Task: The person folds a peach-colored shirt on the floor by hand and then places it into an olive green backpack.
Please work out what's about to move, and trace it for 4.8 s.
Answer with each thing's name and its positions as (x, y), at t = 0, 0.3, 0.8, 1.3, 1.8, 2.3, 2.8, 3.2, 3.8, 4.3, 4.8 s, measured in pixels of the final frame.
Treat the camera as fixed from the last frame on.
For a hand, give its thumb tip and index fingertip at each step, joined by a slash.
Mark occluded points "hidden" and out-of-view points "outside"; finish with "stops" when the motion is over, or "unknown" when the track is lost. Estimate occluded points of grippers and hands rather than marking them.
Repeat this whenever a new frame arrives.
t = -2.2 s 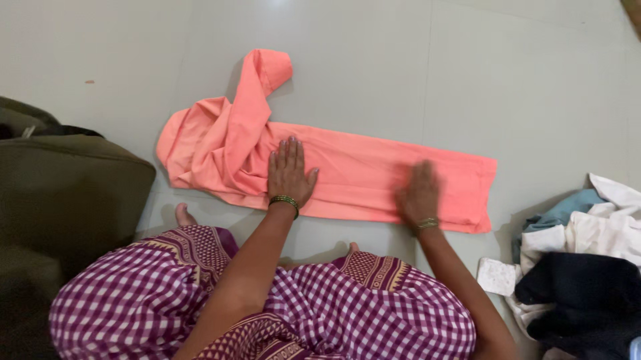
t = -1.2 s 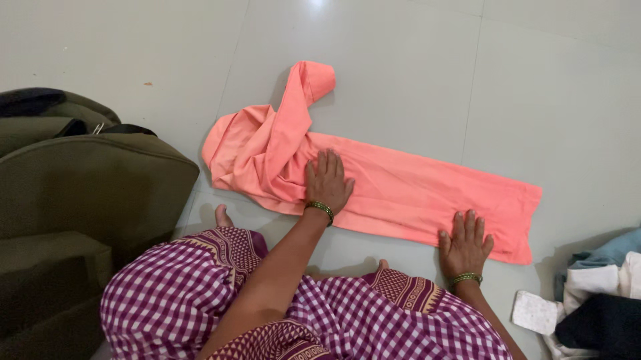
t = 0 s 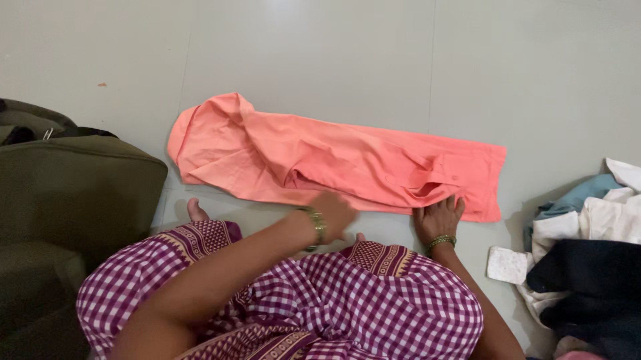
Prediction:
peach-colored shirt: (335, 162) (335, 162) (335, 162) (335, 162) (335, 162) (323, 174) (326, 167) (326, 166) (334, 166) stops
left hand: (347, 240)/(345, 221) (274, 197)/(269, 173) (257, 183)/(245, 165) (256, 181)/(245, 164) (260, 180)/(252, 162) (244, 152)/(231, 134) (271, 144)/(263, 118) (280, 142)/(269, 145) (273, 137)/(273, 140) (254, 128)/(250, 138) (231, 130)/(230, 133)
right hand: (416, 204)/(430, 199) (417, 206)/(429, 202) (437, 212)/(438, 204) (459, 178)/(480, 166) (476, 174)/(480, 162) (501, 167)/(500, 155) (555, 178)/(574, 166) (541, 175)/(565, 165) (528, 182)/(555, 170) (490, 194)/(515, 187) (512, 185)/(528, 171)

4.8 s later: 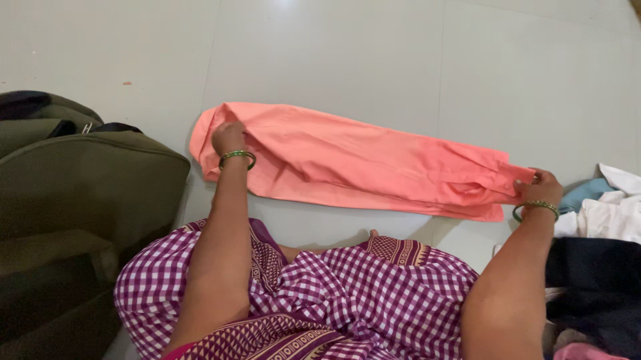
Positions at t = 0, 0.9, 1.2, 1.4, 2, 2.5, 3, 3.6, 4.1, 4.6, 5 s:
peach-colored shirt: (346, 163) (333, 153) (333, 153) (333, 153) (325, 151) (328, 151) (368, 149) (336, 157) stops
left hand: (240, 125)/(239, 128) (316, 161)/(315, 133) (307, 158)/(308, 131) (328, 156)/(330, 128) (338, 181)/(342, 150) (334, 186)/(346, 152) (326, 163)/(330, 135) (270, 135)/(269, 133) (261, 120)/(254, 125) (248, 112)/(240, 123) (233, 116)/(229, 121)
right hand: (513, 181)/(527, 169) (511, 177)/(520, 171) (496, 178)/(504, 174) (492, 161)/(502, 154) (475, 173)/(491, 175) (478, 169)/(489, 169) (531, 110)/(542, 102) (459, 173)/(472, 171) (464, 175)/(479, 175) (466, 178)/(481, 176) (473, 177)/(484, 175)

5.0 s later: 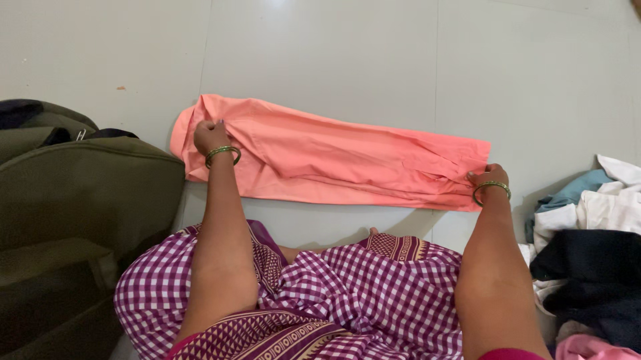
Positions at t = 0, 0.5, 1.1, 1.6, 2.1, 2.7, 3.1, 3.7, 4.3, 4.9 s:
peach-colored shirt: (329, 161) (328, 155) (334, 151) (319, 159) (318, 147) (317, 147) (318, 148) (316, 149) (311, 146) (315, 141)
left hand: (221, 121)/(216, 127) (372, 199)/(370, 199) (302, 136)/(284, 114) (297, 152)/(283, 135) (303, 158)/(293, 144) (304, 161)/(295, 149) (304, 161)/(295, 152) (305, 163)/(299, 154) (317, 165)/(302, 167) (321, 170)/(306, 170)
right hand: (464, 170)/(475, 169) (462, 120)/(474, 119) (480, 134)/(487, 134) (448, 160)/(456, 164) (452, 162)/(458, 164) (438, 173)/(449, 177) (455, 157)/(467, 157) (460, 152)/(474, 150) (437, 173)/(441, 168) (467, 162)/(462, 168)

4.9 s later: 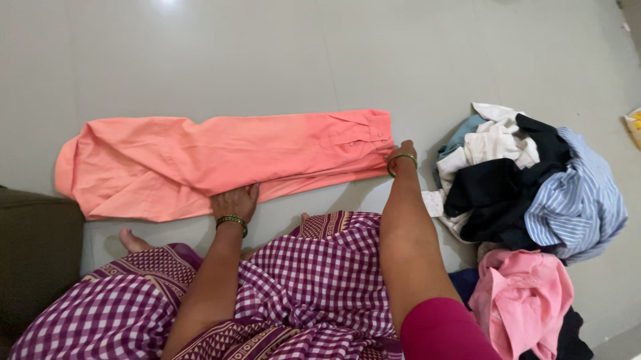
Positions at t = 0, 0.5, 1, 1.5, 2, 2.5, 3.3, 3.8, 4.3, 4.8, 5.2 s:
left hand: (257, 184)/(243, 187) (267, 195)/(251, 183) (228, 168)/(204, 147) (248, 169)/(229, 146) (242, 168)/(220, 146) (213, 157)/(184, 139) (212, 155)/(185, 135) (247, 158)/(223, 133) (210, 179)/(178, 161) (209, 182)/(175, 164) (206, 182)/(177, 163)
right hand: (394, 143)/(392, 150) (359, 134)/(361, 121) (332, 167)/(330, 141) (254, 166)/(260, 137) (325, 154)/(341, 128) (334, 160)/(348, 134) (334, 158)/(349, 133) (333, 158)/(347, 134) (335, 157)/(349, 132) stops

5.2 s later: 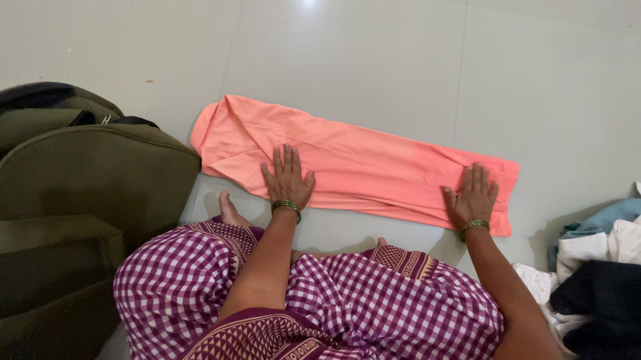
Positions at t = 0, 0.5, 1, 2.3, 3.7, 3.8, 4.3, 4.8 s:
peach-colored shirt: (351, 167) (351, 167) (348, 171) (335, 196) (313, 166) (315, 165) (322, 167) (375, 189)
left hand: (311, 172)/(293, 147) (309, 174)/(291, 149) (311, 174)/(292, 149) (282, 150)/(281, 146) (314, 156)/(310, 140) (307, 156)/(296, 143) (311, 157)/(300, 150) (452, 173)/(440, 165)
right hand: (445, 188)/(470, 168) (502, 198)/(513, 208) (474, 190)/(503, 199) (507, 192)/(537, 196) (409, 162)/(425, 153) (407, 163)/(423, 154) (413, 161)/(427, 153) (575, 164)/(581, 160)

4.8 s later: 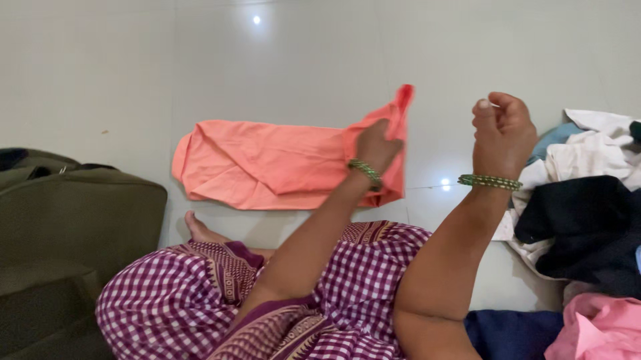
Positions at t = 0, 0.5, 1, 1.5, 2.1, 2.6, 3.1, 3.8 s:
left hand: (400, 141)/(388, 137) (360, 185)/(352, 174) (243, 155)/(235, 154) (220, 144)/(219, 143) (242, 152)/(238, 157) (235, 159)/(231, 163) (208, 152)/(202, 141) (209, 166)/(208, 165)
right hand: (483, 101)/(490, 98) (443, 107)/(452, 102) (367, 143)/(376, 128) (284, 224)/(278, 207) (280, 202)/(280, 196) (293, 205)/(283, 184) (287, 207)/(279, 182) (283, 184)/(285, 183)

